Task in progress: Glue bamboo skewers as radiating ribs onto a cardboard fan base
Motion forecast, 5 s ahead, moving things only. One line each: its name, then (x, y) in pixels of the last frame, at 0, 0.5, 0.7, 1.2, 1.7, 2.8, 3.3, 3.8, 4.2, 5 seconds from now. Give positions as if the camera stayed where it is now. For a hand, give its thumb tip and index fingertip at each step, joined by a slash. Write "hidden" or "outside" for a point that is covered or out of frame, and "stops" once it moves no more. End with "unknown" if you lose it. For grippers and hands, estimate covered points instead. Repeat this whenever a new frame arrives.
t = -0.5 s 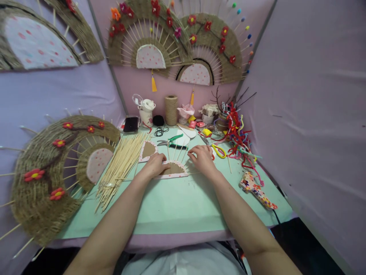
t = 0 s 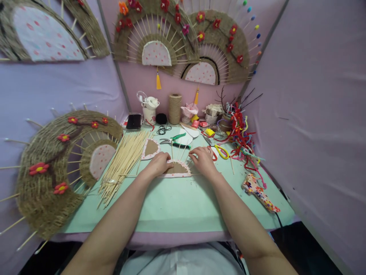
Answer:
left hand: (172, 164)/(170, 161) (170, 154)/(173, 152) (171, 154)/(175, 153) (174, 156)/(181, 155) (178, 158)/(184, 157) (174, 156)/(181, 154) (173, 156)/(179, 154) (173, 155)/(180, 153) (173, 156)/(179, 154) (177, 159)/(183, 160)
right hand: (191, 154)/(189, 156) (196, 151)/(193, 152) (204, 147)/(200, 146) (198, 154)/(192, 152) (189, 159)/(185, 157) stops

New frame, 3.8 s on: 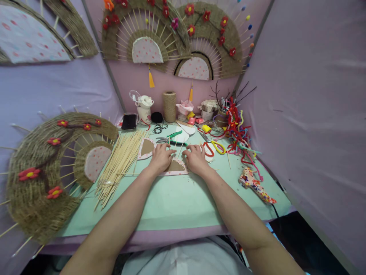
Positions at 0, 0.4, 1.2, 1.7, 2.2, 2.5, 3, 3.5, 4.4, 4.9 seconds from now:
left hand: (169, 154)/(176, 151) (169, 154)/(175, 152) (173, 157)/(179, 158) (171, 156)/(179, 154) (168, 154)/(176, 150) (168, 154)/(175, 151) (169, 153)/(174, 151) (169, 171)/(165, 158) (169, 173)/(168, 160) (169, 173)/(167, 163)
right hand: (187, 156)/(182, 156) (186, 156)/(183, 156) (186, 156)/(182, 156) (206, 143)/(200, 137) (223, 141)/(221, 135) (216, 141)/(213, 136) (185, 156)/(178, 151) (176, 157)/(178, 153) (174, 159)/(177, 157) (179, 155)/(177, 156)

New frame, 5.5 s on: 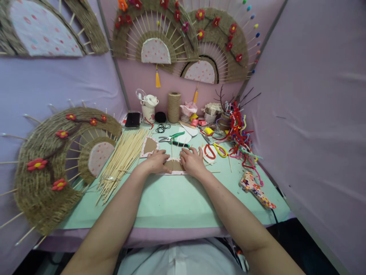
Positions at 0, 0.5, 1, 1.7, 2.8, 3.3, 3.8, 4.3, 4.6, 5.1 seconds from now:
right hand: (182, 156)/(179, 156) (183, 154)/(180, 153) (182, 156)/(178, 158) (204, 141)/(198, 140) (226, 139)/(219, 138) (220, 139)/(213, 139) (216, 140)/(210, 139) (222, 139)/(216, 138) (230, 139)/(225, 137) (230, 139)/(224, 138)

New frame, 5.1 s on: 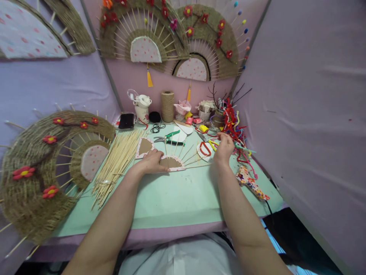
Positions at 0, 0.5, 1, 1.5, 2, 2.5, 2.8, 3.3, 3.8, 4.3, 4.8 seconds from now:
left hand: (170, 170)/(163, 158) (167, 176)/(164, 159) (167, 174)/(164, 160) (167, 174)/(164, 160) (166, 156)/(165, 149) (167, 154)/(169, 156) (167, 155)/(168, 157) (167, 156)/(171, 158) (165, 156)/(171, 159) (167, 157)/(170, 160) (166, 156)/(167, 152)
right hand: (223, 135)/(218, 135) (217, 136)/(212, 136) (214, 135)/(212, 136) (221, 157)/(225, 156) (197, 159)/(193, 159) (184, 160)/(181, 162) (185, 161)/(182, 163) (186, 162)/(182, 164) (184, 163)/(180, 163) (180, 165)/(176, 162) (180, 165)/(177, 163)

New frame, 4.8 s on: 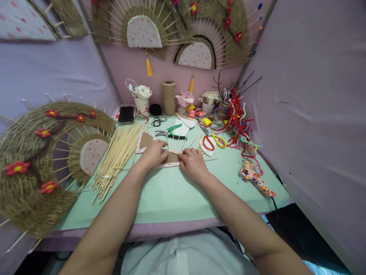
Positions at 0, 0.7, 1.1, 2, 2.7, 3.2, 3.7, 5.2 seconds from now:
semicircular cardboard fan base with skewer ribs: (171, 158) (171, 159) (172, 169) (176, 169) stops
left hand: (168, 150)/(168, 146) (172, 166)/(169, 143) (174, 177)/(173, 153) (171, 168)/(177, 166) (171, 168)/(176, 169) stops
right hand: (182, 160)/(179, 157) (183, 161)/(180, 159) (185, 172)/(182, 167) (185, 173)/(183, 170) stops

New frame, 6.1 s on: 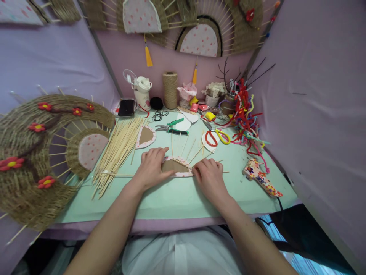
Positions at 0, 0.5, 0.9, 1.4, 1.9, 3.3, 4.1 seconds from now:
left hand: (174, 171)/(169, 151) (174, 177)/(172, 150) (175, 174)/(174, 149) (176, 171)/(175, 149) (174, 165)/(173, 148) (161, 157)/(165, 156) (162, 156)/(161, 158)
right hand: (194, 168)/(194, 171) (233, 147)/(233, 148) (237, 151)/(236, 152) (230, 151)/(233, 152) (237, 141)/(239, 141) (199, 133)/(203, 130) (153, 147)/(153, 149)

